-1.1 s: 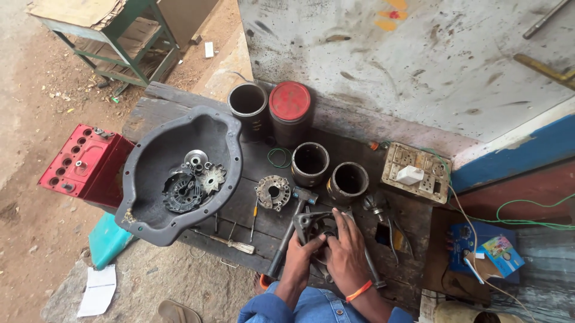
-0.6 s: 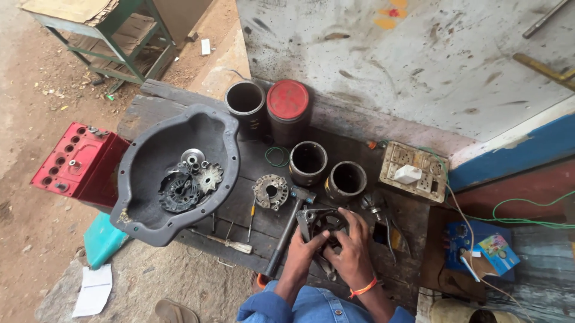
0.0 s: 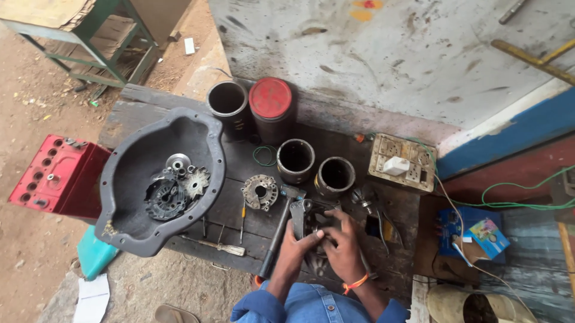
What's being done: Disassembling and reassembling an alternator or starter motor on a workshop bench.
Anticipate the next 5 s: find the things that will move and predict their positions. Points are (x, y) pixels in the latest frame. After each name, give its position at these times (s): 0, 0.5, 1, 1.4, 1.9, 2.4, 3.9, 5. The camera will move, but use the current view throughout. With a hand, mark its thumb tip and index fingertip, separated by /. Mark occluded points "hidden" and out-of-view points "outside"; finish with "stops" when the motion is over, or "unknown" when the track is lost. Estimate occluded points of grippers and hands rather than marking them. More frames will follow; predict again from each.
dark metal alternator end housing: (314, 228) (318, 178) (333, 177) (341, 179) stops
large dark steel pliers: (385, 223) (385, 223) (385, 223) (385, 223) (391, 222) (394, 223) (395, 230) (371, 177)
short steel punch: hidden hidden hidden (330, 212) (330, 212) (305, 212) (338, 170) (328, 173)
small steel ball bearing: hidden (352, 253) (372, 266) (382, 264) (378, 261) (378, 261) (378, 261) hidden
left hand: (319, 233)/(308, 217) (327, 205)/(318, 172) (340, 202)/(345, 175) (341, 190)/(327, 156) (322, 182)/(317, 183) (306, 223)/(290, 218) (341, 178)/(338, 174) (340, 179)/(335, 173)
right hand: (321, 238)/(322, 231) (346, 256)/(353, 252) (365, 268)/(373, 266) (376, 264)/(385, 261) (378, 244)/(397, 231) (389, 241)/(388, 243) (401, 266)/(402, 251) (401, 210)/(388, 179)

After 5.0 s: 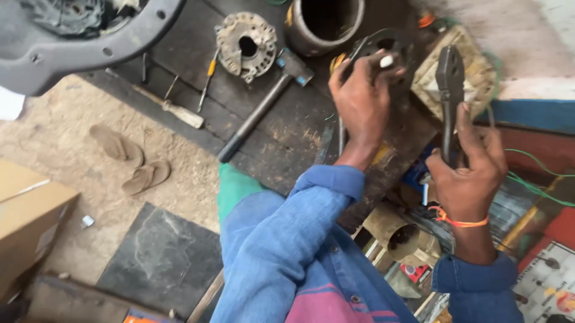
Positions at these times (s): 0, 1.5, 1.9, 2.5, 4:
large dark steel pliers: (450, 100) (474, 70) (468, 63) (455, 50) (421, 77)
short steel punch: (385, 62) (384, 56) (376, 50) (359, 56) (346, 77)
left hand: (381, 69)/(381, 56) (384, 68)/(383, 57) (386, 64)/(383, 55) (374, 66)/(370, 59) (373, 77)/(354, 80)
right hand: (440, 154)/(464, 109) (469, 132)/(463, 115) (438, 93)/(440, 55) (433, 113)/(458, 53) (433, 130)/(431, 79)

